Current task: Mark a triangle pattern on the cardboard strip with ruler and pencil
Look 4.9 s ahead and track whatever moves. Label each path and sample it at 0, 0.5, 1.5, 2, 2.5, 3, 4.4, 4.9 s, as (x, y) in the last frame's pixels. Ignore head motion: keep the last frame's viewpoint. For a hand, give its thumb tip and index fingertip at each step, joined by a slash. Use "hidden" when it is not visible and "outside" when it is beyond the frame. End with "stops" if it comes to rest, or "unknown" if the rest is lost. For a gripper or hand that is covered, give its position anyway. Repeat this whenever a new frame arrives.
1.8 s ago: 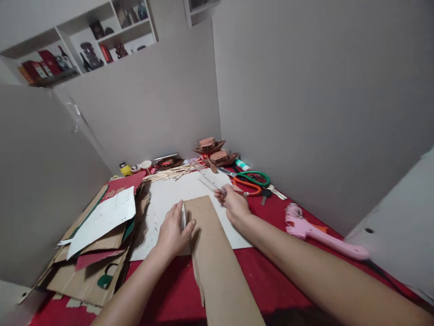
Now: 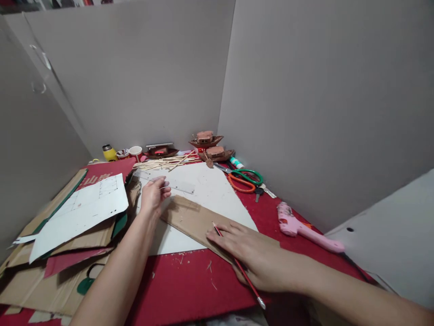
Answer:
brown cardboard strip: (217, 234) (222, 240) (241, 235) (241, 235) (247, 238) (248, 248) (252, 255) (252, 255)
clear plastic ruler: (168, 183) (165, 186) (194, 199) (195, 209) (194, 213) (192, 237) (188, 228) (187, 231)
red pencil with eraser: (238, 264) (248, 255) (244, 205) (240, 218) (238, 234) (245, 252) stops
left hand: (162, 174)/(163, 175) (162, 186)/(164, 184) (177, 198)/(172, 192) (201, 227)/(198, 208) (205, 235)/(198, 212) (201, 269)/(200, 233) (194, 255)/(193, 224) (191, 257)/(191, 227)
right hand: (240, 265)/(207, 236) (246, 262)/(223, 222) (217, 200)/(220, 209) (219, 205)/(218, 210) (227, 250)/(218, 208) (239, 263)/(217, 222) (238, 251)/(221, 220) (240, 251)/(222, 222)

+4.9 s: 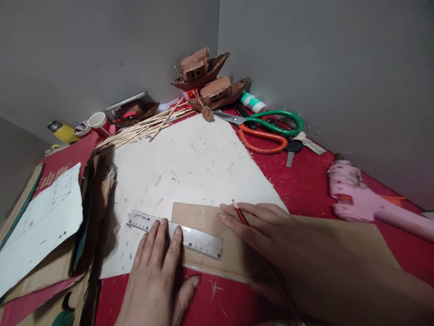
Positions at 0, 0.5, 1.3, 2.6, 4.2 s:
brown cardboard strip: (275, 252) (275, 252) (275, 252) (263, 247) (263, 269)
clear plastic ruler: (176, 234) (177, 250) (179, 262) (188, 257) (117, 253)
red pencil with eraser: (267, 263) (267, 262) (264, 262) (264, 253) hidden
left hand: (186, 268)/(180, 230) (181, 265)/(179, 236) (180, 270)/(184, 254) (171, 290)/(192, 257) (108, 273)/(134, 227)
right hand: (255, 259)/(225, 218) (258, 268)/(225, 216) (257, 261)/(219, 216) (250, 264)/(222, 209) unknown

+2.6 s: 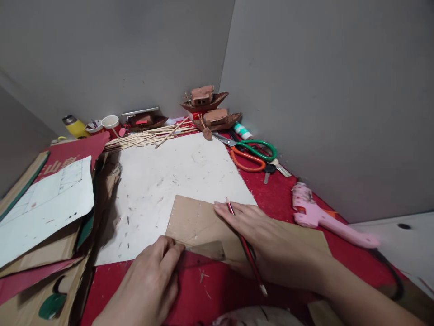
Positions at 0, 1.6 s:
clear plastic ruler: (183, 246) (129, 229)
red pencil with eraser: (245, 245) (342, 195)
left hand: (165, 275)/(187, 245) (129, 237)/(142, 213)
right hand: (234, 256)/(215, 209) (280, 152)/(263, 156)

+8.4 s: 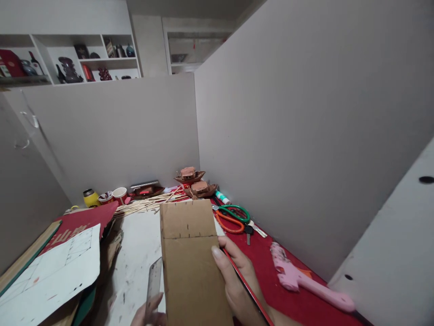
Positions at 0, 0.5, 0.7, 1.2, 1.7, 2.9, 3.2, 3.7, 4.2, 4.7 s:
brown cardboard strip: (195, 285) (194, 288) (200, 296) outside (223, 307) (222, 280) (219, 283) (218, 288) (210, 292) (205, 290)
clear plastic ruler: hidden hidden hidden (157, 286) (163, 234) (167, 216) (168, 215) (167, 215) (170, 218) (159, 190)
red pencil with eraser: (245, 286) (244, 284) (242, 277) (249, 289) (254, 293) (250, 278) (250, 280) (252, 282) (251, 285) (248, 283)
right hand: (212, 247)/(203, 247) (209, 242)/(202, 243) (209, 239)/(201, 239) (217, 246)/(211, 257) (219, 248)/(212, 258) (226, 255)/(209, 247) (224, 250)/(206, 254) (225, 249)/(212, 259) (222, 251)/(207, 252) (218, 251)/(204, 254)

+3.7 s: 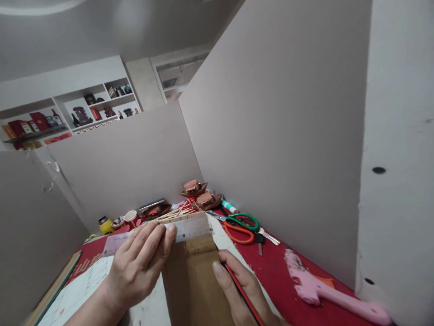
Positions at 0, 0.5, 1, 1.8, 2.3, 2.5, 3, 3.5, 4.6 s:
brown cardboard strip: (197, 295) (199, 300) (195, 299) (195, 295) (194, 295) (193, 294) (195, 293) hidden outside
clear plastic ruler: (159, 235) (161, 238) (149, 215) (156, 210) (159, 208) (158, 210) (159, 212) (154, 208) (178, 258)
red pencil with eraser: (243, 293) (244, 297) (243, 296) (242, 294) (242, 293) (241, 292) (238, 288) hidden (218, 239)
left hand: (158, 250)/(173, 231) (156, 255)/(174, 231) (145, 219)/(157, 212) (163, 207)/(158, 211) (166, 207)/(162, 209) (166, 207)/(162, 209) (166, 208)/(163, 210) (160, 210)/(157, 209) (181, 246)/(179, 245)

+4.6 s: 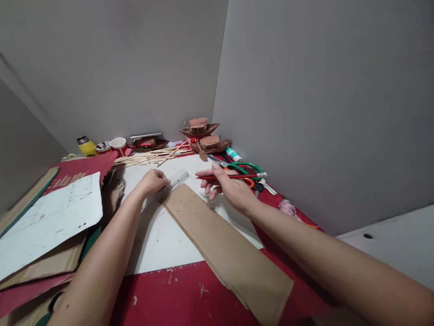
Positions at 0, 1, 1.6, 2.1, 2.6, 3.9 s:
brown cardboard strip: (220, 249) (220, 249) (220, 249) (220, 249) (220, 249) (232, 245)
red pencil with eraser: (232, 177) (195, 173) (193, 175) (192, 174) (215, 161) (253, 260)
left hand: (173, 179)/(170, 178) (166, 191)/(164, 189) (166, 192)/(163, 190) (167, 192)/(163, 190) (170, 191)/(164, 189) (168, 192)/(172, 188)
right hand: (208, 164)/(197, 175) (178, 183)/(182, 187) (178, 184)/(181, 189) (177, 184)/(182, 188) (191, 170)/(195, 173) (261, 264)/(221, 236)

